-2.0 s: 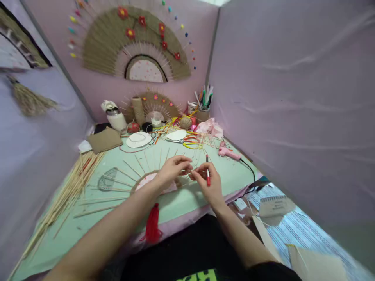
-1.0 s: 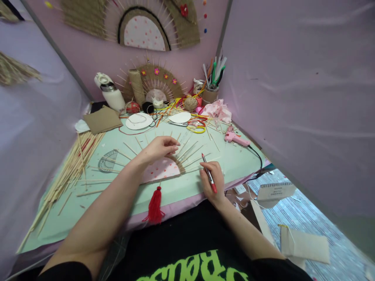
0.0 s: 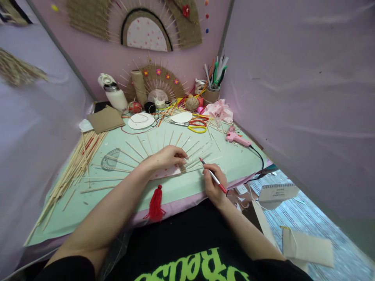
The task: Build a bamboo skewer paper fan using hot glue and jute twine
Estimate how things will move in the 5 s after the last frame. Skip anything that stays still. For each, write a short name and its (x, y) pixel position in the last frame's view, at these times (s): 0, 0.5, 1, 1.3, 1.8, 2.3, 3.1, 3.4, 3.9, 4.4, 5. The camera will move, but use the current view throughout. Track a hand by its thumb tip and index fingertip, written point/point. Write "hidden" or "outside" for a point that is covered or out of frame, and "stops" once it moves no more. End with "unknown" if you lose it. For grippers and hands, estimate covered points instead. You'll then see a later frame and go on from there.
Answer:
red pen: (213, 176) (213, 176) (212, 175) (213, 176) (213, 175) (213, 175) (212, 177) (210, 178) (211, 179) (210, 184) (212, 173)
right hand: (206, 171)/(203, 167) (206, 170)/(203, 167) (206, 171)/(203, 167) (207, 171)/(203, 167) (206, 171)/(203, 167) (208, 170)/(204, 167) (207, 174)/(203, 169) (205, 175)/(202, 169) (206, 175)/(202, 170) (203, 178)/(199, 176) (202, 169)/(201, 170)

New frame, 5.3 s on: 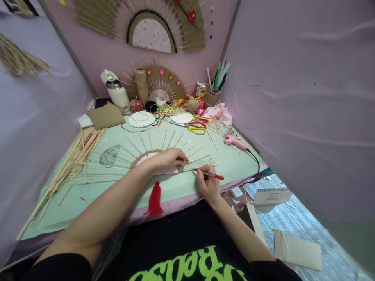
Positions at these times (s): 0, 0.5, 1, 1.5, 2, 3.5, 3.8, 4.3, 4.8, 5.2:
clear plastic ruler: (198, 162) (197, 163) (197, 164) (197, 164) (197, 164) (194, 154) (195, 155) (195, 156) (194, 159) (195, 160)
left hand: (184, 164)/(188, 163) (183, 165)/(189, 164) (183, 165)/(189, 163) (183, 165)/(188, 163) (183, 165)/(188, 163) (180, 159)/(184, 156) (181, 159)/(184, 157) stops

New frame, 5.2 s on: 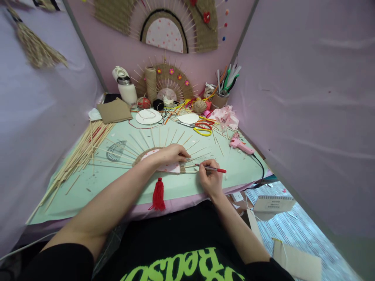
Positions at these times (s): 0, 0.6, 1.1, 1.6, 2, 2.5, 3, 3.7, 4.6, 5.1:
red pen: (210, 168) (209, 167) (208, 167) (208, 167) (208, 167) (208, 168) (210, 168) (206, 163) (205, 163) (203, 164)
clear plastic ruler: (199, 160) (198, 160) (198, 160) (198, 160) (198, 160) (198, 160) (198, 159) (195, 151) stops
left hand: (186, 161)/(190, 158) (185, 161)/(190, 160) (185, 162)/(189, 160) (185, 161)/(190, 160) (185, 161)/(189, 160) (186, 161)/(189, 160) (186, 160)/(189, 159) (184, 153)/(186, 151) (184, 155)/(186, 154) (183, 156)/(186, 155)

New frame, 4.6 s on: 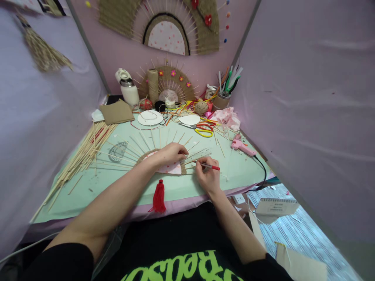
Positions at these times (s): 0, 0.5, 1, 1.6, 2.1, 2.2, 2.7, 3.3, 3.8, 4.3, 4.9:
red pen: (206, 165) (205, 165) (204, 165) (210, 166) (213, 166) stops
right hand: (198, 162)/(198, 164) (197, 163)/(197, 165) (197, 162)/(196, 165) (203, 162)/(201, 165) stops

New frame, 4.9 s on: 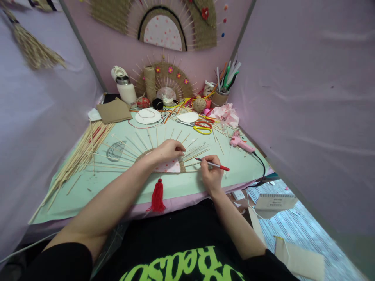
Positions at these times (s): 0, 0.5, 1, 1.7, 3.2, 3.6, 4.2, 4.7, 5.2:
red pen: (212, 164) (211, 163) (207, 162) (205, 161) (205, 161) (205, 161) (205, 161) (206, 162) (202, 160)
right hand: (204, 160)/(203, 162) (202, 159)/(202, 162) (199, 158)/(198, 161) (197, 159)/(196, 161) (198, 159)/(197, 161) (198, 159)/(196, 162) (197, 159)/(196, 161) (199, 159)/(198, 163) (194, 155)/(193, 158)

